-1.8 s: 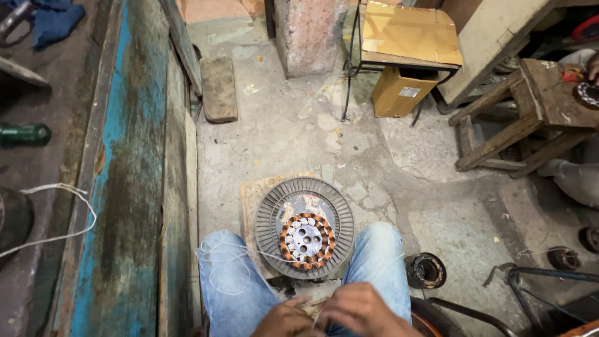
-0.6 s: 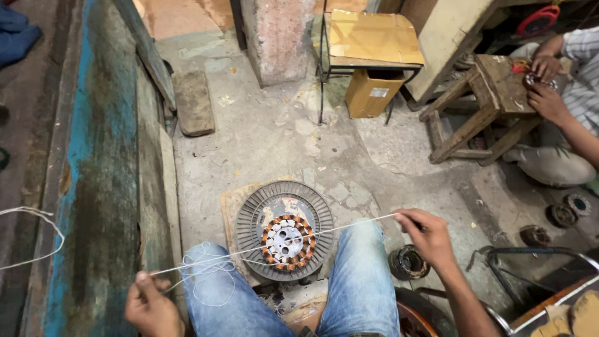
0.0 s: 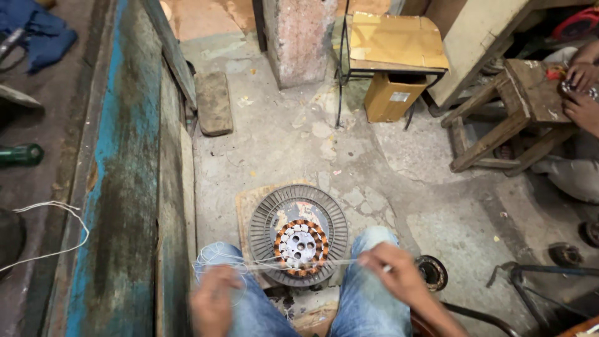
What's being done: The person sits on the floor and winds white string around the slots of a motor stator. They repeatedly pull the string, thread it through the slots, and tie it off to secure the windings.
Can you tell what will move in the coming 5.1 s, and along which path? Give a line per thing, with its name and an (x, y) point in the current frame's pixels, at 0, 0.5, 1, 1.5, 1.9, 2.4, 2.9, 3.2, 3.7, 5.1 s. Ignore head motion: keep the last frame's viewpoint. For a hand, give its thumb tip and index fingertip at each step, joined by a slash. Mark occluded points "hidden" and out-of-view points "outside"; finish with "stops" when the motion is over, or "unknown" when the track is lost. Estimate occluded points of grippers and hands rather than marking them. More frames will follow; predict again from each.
white string: (257, 265) (252, 269) (244, 266) (250, 269) (235, 269) (246, 268) (238, 251) (238, 252) (236, 256) (231, 254)
left hand: (229, 277)/(235, 272) (304, 327)/(304, 320) (245, 278)/(209, 271) (183, 274)/(186, 268) (313, 323)/(312, 309) (304, 321)/(304, 314) (296, 291)/(297, 272) (310, 300)/(313, 293) (300, 285)/(305, 281) (296, 271)/(291, 258)
right hand: (364, 264)/(361, 261) (322, 328)/(317, 322) (335, 296)/(331, 290) (356, 280)/(354, 272) (325, 326)/(324, 318) (349, 259)/(346, 249) (331, 279)/(321, 272) (323, 291)/(317, 282) (320, 282)/(320, 277) (315, 237)/(320, 238)

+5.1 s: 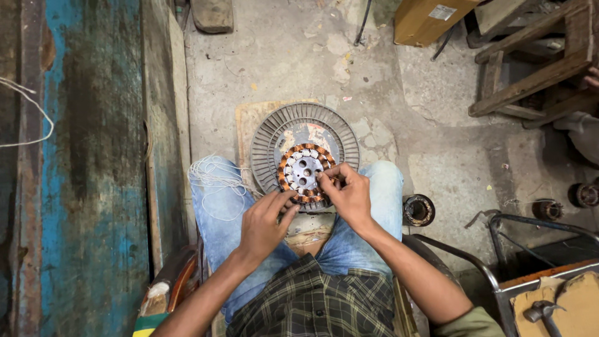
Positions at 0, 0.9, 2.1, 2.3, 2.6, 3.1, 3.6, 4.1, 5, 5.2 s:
left hand: (296, 207)/(293, 193) (293, 207)/(292, 191) (297, 218)/(299, 208) (289, 212)/(293, 204) (299, 227)/(299, 221) (298, 227)/(298, 221) (301, 218)/(295, 213) (301, 212)/(292, 213) (291, 198)/(286, 198) (291, 199)/(286, 198)
right hand: (322, 175)/(326, 177) (322, 178)/(327, 180) (321, 210)/(323, 207) (325, 222)/(327, 220) (319, 223)/(321, 221) (317, 225)/(318, 217) (321, 217)/(324, 212) (320, 217)/(322, 212) (319, 187)/(323, 185) (321, 186)/(324, 184)

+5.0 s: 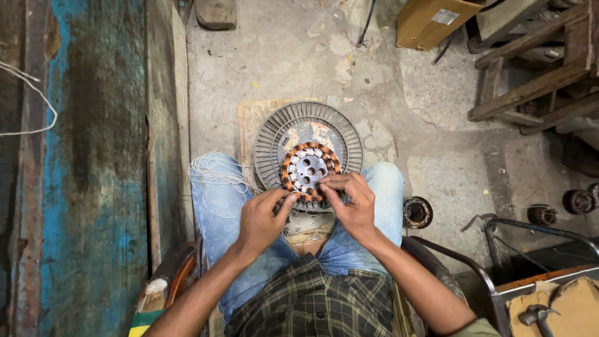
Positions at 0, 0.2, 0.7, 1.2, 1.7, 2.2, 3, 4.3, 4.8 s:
white string: (226, 177) (226, 177) (226, 177) (226, 178) (224, 179) (224, 180) (231, 179) (326, 200) (253, 198)
left hand: (295, 197)/(290, 197) (295, 198)/(289, 198) (295, 200)/(290, 199) (296, 200)/(291, 201) (295, 201)/(290, 199) (296, 201)/(290, 201) (302, 209)/(305, 200) (285, 213)/(294, 224) (305, 238)/(307, 234)
right hand: (324, 187)/(327, 185) (325, 187)/(329, 184) (325, 187)/(329, 185) (320, 178)/(323, 176) (325, 182)/(331, 182) (327, 185)/(333, 186) (314, 197)/(312, 189) outside (377, 233)/(373, 234)

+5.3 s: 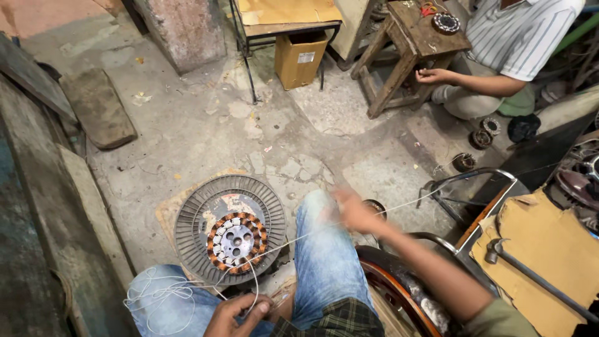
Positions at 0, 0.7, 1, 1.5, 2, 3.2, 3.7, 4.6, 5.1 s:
white string: (257, 256) (254, 257) (253, 258) (249, 279) (281, 249) (319, 210) (239, 263) (247, 238) (232, 223)
left hand: (262, 306)/(267, 302) (261, 299)/(265, 296) (260, 297)/(263, 295) (258, 296)/(259, 299) (260, 292)/(261, 296) (246, 287)/(249, 289) (245, 279)/(258, 279) (229, 268)/(222, 249) (234, 270)/(226, 252)
right hand: (339, 215)/(334, 202) (334, 227)/(329, 202) (378, 188)/(376, 186) (310, 282)/(310, 273) (359, 163)/(370, 135) (417, 128)/(410, 129) (259, 276)/(241, 269) (241, 261)/(239, 255) (230, 244)/(237, 239)

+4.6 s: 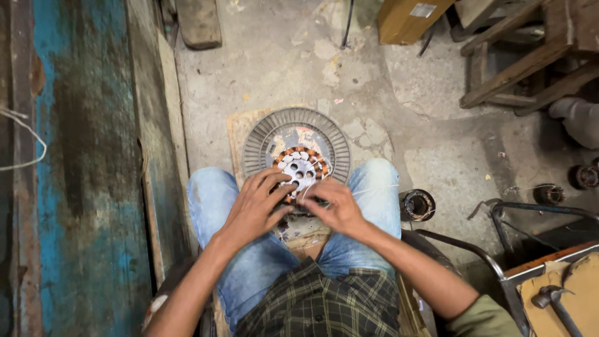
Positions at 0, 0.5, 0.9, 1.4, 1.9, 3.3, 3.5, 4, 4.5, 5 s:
white string: (316, 184) (305, 165) (306, 164) (304, 168) (322, 215) (297, 211) (296, 213) (300, 215) (297, 235) (314, 222)
left hand: (290, 205)/(290, 185) (292, 209)/(291, 189) (293, 207)/(293, 189) (300, 210)/(295, 184) (298, 212)/(295, 188) (293, 211)/(292, 190) (291, 211)/(291, 190) (294, 211)/(292, 191) (301, 234)/(303, 209) (269, 253)/(265, 247)
right hand: (303, 203)/(302, 198) (296, 184)/(305, 182) (300, 182)/(309, 179) (304, 184)/(308, 179) (354, 236)/(352, 230) (305, 214)/(301, 233) (292, 223)/(286, 238) (304, 238)/(300, 252) (304, 252)/(301, 250) (376, 204)/(377, 201)

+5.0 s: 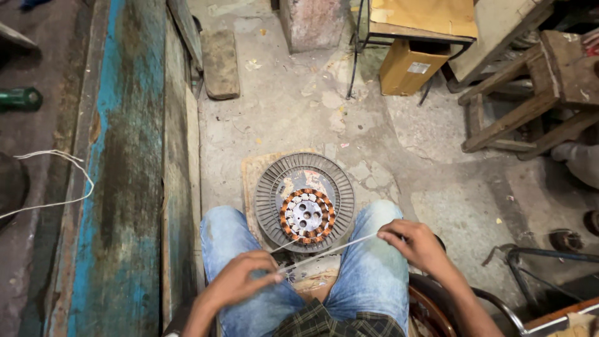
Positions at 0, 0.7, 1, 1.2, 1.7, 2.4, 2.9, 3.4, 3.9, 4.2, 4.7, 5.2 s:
white string: (323, 254) (286, 237) (290, 241) (288, 242) (260, 228) (267, 234) (267, 232) (237, 229) (269, 241) (253, 230) (262, 236) (246, 229)
left hand: (279, 282)/(276, 276) (215, 237)/(228, 243) (275, 267)/(261, 238) (290, 287)/(298, 279) (300, 288)/(295, 261) (313, 310)/(314, 294) (270, 273)/(254, 244) (213, 237)/(192, 224) (218, 243)/(226, 245) (293, 279)/(286, 254) (216, 235)/(207, 227) (274, 264)/(279, 259)
right hand: (382, 239)/(382, 235) (361, 250)/(359, 245) (333, 276)/(333, 273) (322, 285)/(322, 280) (318, 287)/(319, 281) (318, 295)/(320, 291) (330, 280)/(328, 277) (348, 253)/(348, 253) (346, 255)/(346, 250) (331, 289)/(330, 281) (345, 257)/(342, 253) (328, 277)/(329, 271)

